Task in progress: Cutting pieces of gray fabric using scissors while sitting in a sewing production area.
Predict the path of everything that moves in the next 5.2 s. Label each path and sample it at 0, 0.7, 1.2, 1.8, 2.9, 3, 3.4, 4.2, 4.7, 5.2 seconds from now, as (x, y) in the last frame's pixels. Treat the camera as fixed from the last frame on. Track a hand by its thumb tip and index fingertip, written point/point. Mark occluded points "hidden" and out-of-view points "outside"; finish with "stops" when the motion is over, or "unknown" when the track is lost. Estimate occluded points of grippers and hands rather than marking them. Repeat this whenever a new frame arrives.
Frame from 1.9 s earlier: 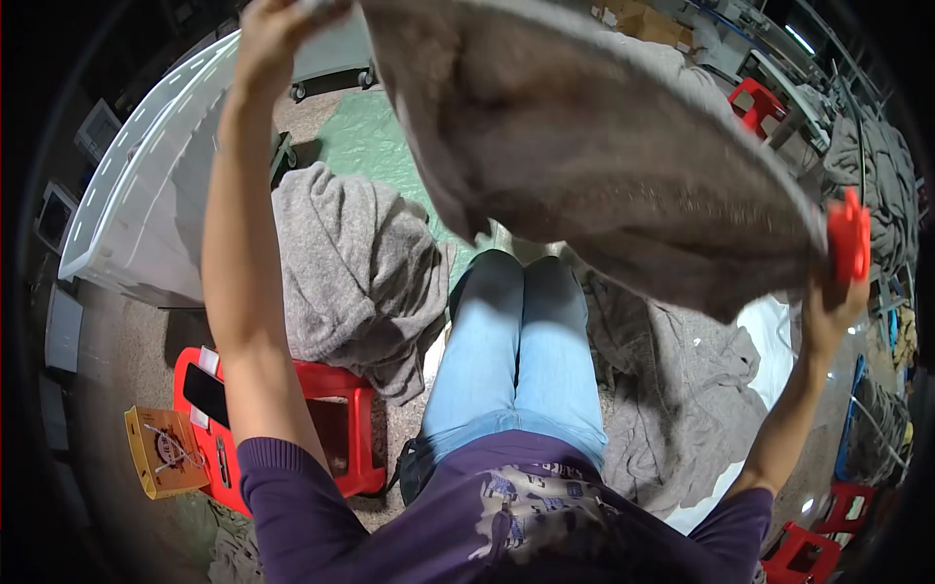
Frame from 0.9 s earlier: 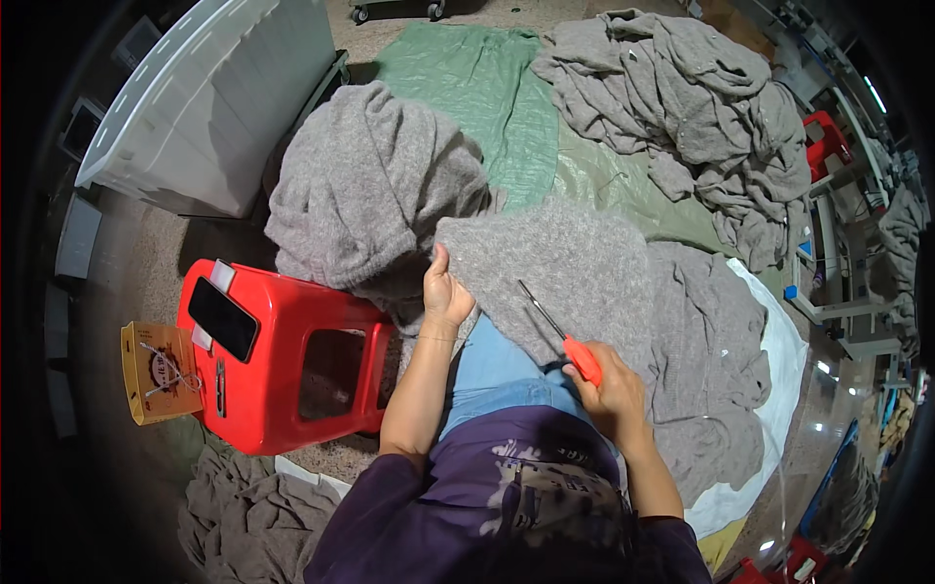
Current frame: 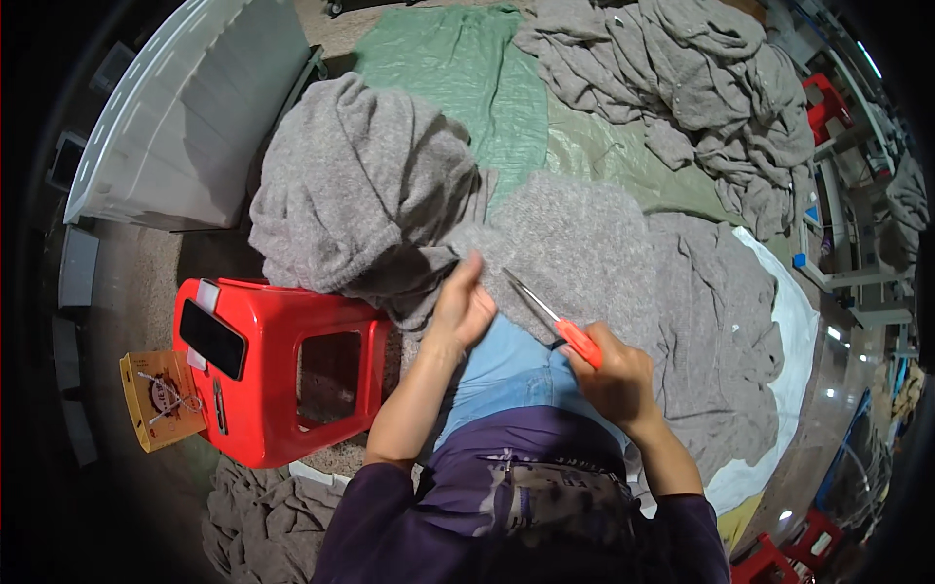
orange-handled scissors: (567, 331) (683, 337) (673, 349) (659, 300) (732, 379) (703, 349) (621, 289) (586, 342) (617, 347) (699, 328)
gray knit garment: (570, 255) (548, 262) (553, 254) (539, 244) (542, 275) (540, 272) (553, 278) (563, 270) (562, 272) (572, 285)
left hand: (480, 253)/(498, 243) (434, 250)/(422, 240) (584, 317)/(600, 313) (365, 201)/(360, 201) (411, 161)/(410, 162) (421, 148)/(422, 151) (466, 207)/(471, 214) (487, 215)/(492, 210) (495, 223)/(506, 223) (503, 317)/(528, 271)
right hand: (567, 349)/(589, 345) (663, 351)/(675, 335) (649, 369)/(678, 344) (643, 318)/(669, 289) (669, 393)/(680, 356) (658, 372)/(670, 336) (616, 314)/(631, 284) (593, 363)/(616, 362) (612, 372)/(629, 369) (680, 338)/(686, 334)

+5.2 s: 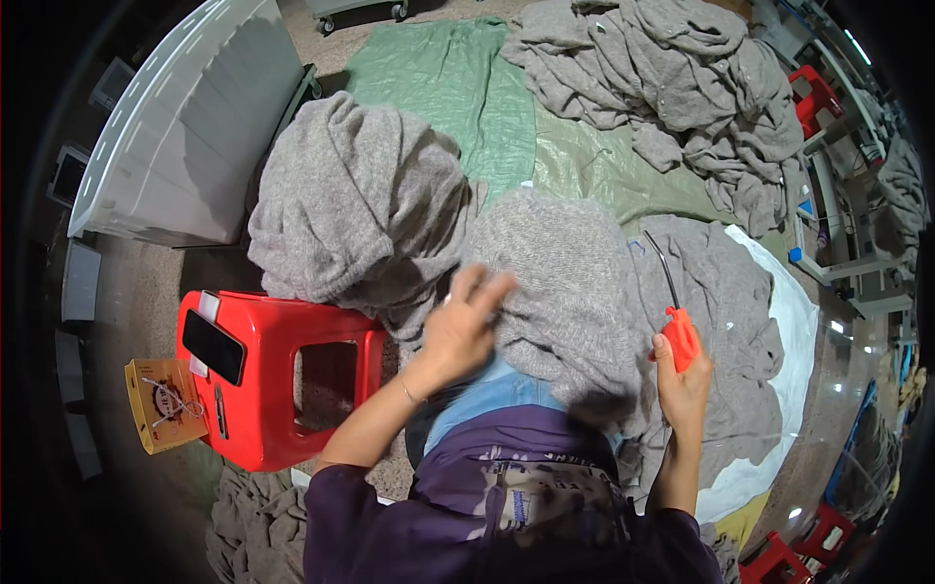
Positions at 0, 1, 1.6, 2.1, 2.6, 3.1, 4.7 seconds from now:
orange-handled scissors: (679, 324) (727, 303) (670, 299) (673, 354) (902, 337) (757, 316) (588, 376)
gray knit garment: (558, 292) (273, 164) (341, 197) stops
gray knit garment: (719, 328) (719, 328) (719, 328) (726, 331) (771, 347) (615, 285) (555, 268)
left hand: (486, 324)/(506, 279) (133, 254)/(124, 231) (427, 290)/(431, 287) (509, 272)/(512, 271) (653, 311)/(647, 291) (558, 190)/(567, 166) (411, 169)/(425, 173)
right hand: (660, 335)/(667, 331) (714, 309)/(728, 304) (659, 322)/(682, 307) (669, 363)/(679, 353) (870, 334)/(894, 309) (696, 348)/(725, 300) (570, 413)/(575, 391)

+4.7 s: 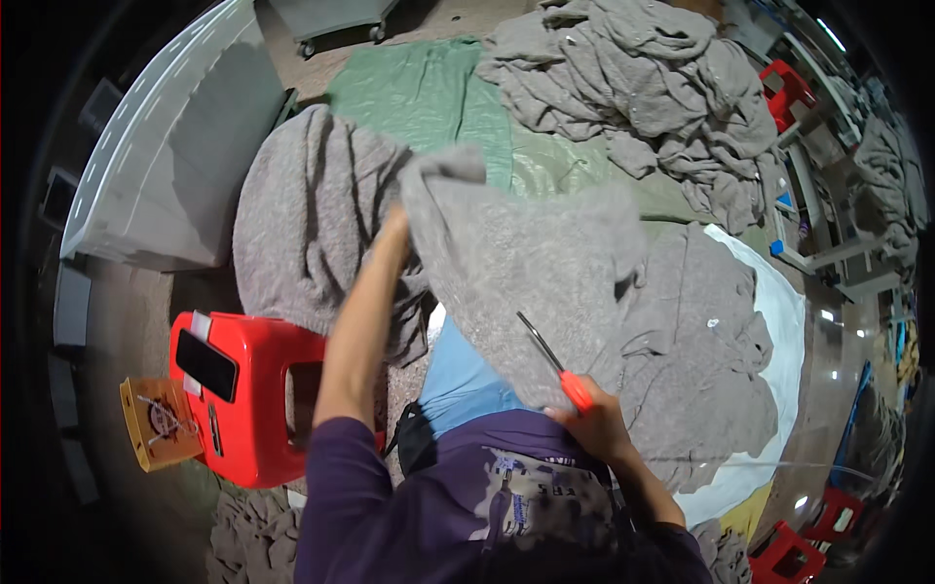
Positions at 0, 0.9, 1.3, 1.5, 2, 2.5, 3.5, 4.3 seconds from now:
orange-handled scissors: (568, 381) (524, 362) (543, 377) (548, 379) (572, 402) (658, 347) (618, 328) (561, 390)
gray knit garment: (526, 277) (523, 295) (514, 291) (518, 294) (521, 299) (535, 299) (526, 278) (519, 292)
left hand: (380, 190)/(395, 193) (441, 307)/(430, 314) (460, 317)/(445, 323) (455, 313)/(443, 320) (510, 360)/(496, 360) (506, 368)/(507, 341) (341, 270)/(334, 273) (381, 237)/(385, 240)
right hand: (553, 420)/(556, 397) (530, 379)/(554, 371) (549, 393)/(575, 386) (552, 395)/(578, 388) (584, 419)/(602, 413) (634, 361)/(646, 346) (606, 358)/(632, 310) (557, 409)/(566, 385)

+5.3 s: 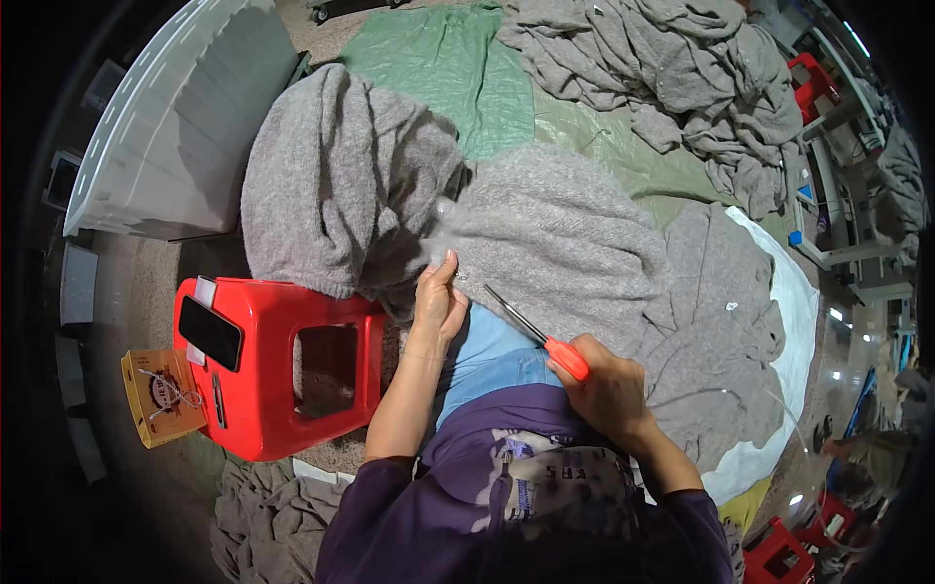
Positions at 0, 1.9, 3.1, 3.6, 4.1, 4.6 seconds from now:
orange-handled scissors: (554, 347) (686, 276) (689, 283) (640, 309) (692, 373) (745, 325)
gray knit garment: (552, 248) outside (364, 190) (376, 167) stops
right hand: (557, 365)/(579, 361) (669, 281)/(675, 269) (672, 287)/(678, 284) (634, 322)/(643, 316) (678, 376)/(700, 373) (728, 315)/(742, 337)

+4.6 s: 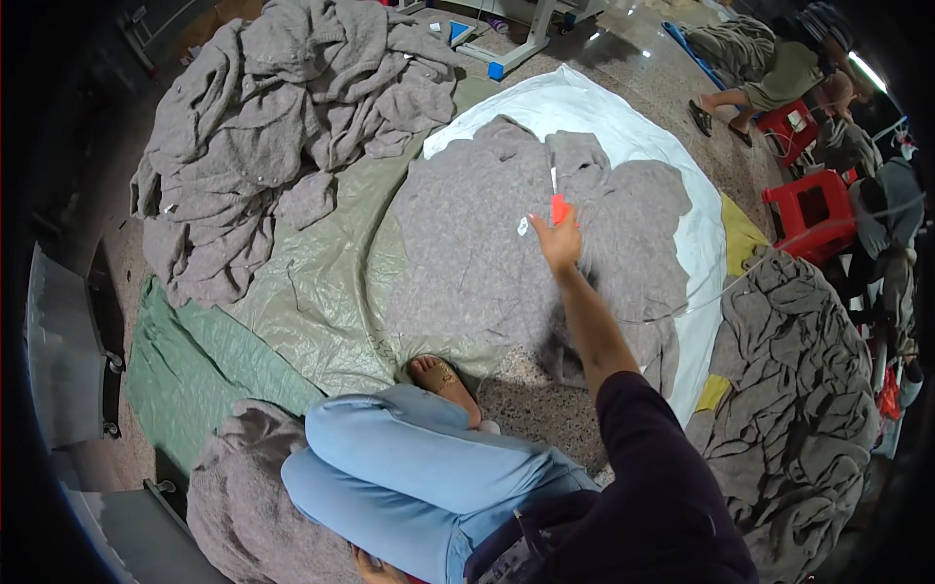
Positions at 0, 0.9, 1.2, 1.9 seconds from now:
orange-handled scissors: (557, 201) (484, 497) (492, 520) (794, 153)
gray knit garment: (533, 241) (544, 317) (585, 350) (319, 494)
left hand: (381, 546)/(364, 540) (450, 341)/(438, 338) (521, 341)/(515, 313) (118, 496)/(96, 483)
right hand: (536, 221)/(569, 210) (505, 501)/(480, 483) (514, 545)/(478, 527) (736, 195)/(724, 128)

